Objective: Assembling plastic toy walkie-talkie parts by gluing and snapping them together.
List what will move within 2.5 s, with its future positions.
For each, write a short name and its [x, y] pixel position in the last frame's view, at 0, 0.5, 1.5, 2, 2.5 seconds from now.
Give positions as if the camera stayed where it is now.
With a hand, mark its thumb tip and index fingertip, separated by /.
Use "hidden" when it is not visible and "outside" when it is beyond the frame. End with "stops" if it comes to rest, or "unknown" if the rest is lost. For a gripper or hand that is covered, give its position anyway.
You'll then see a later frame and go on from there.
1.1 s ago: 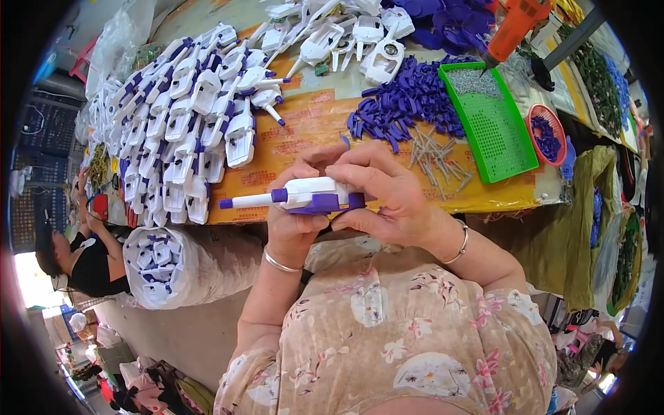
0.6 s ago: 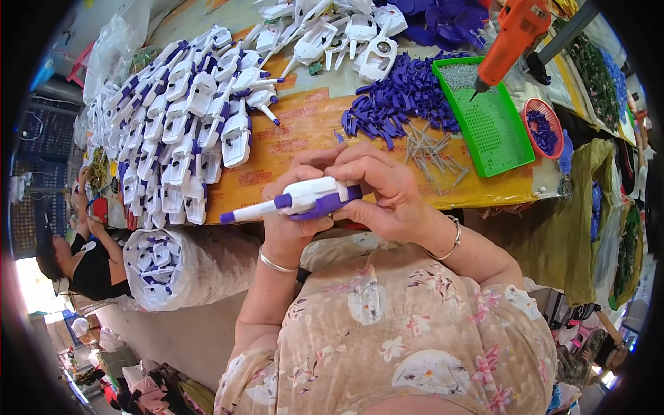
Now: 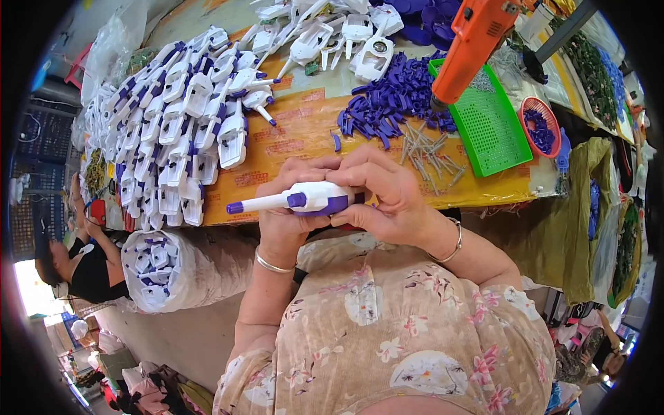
white and purple toy walkie-talkie: [320, 199] [348, 152] [351, 158] [350, 157] [235, 64]
left hand: [340, 224]/[327, 176] [357, 190]/[346, 167] [338, 184]/[344, 158] [343, 188]/[350, 177] [235, 80]/[241, 80]
right hand: [336, 220]/[330, 181] [372, 149]/[360, 133] [363, 134]/[353, 136] [359, 145]/[357, 140] [363, 144]/[357, 129]

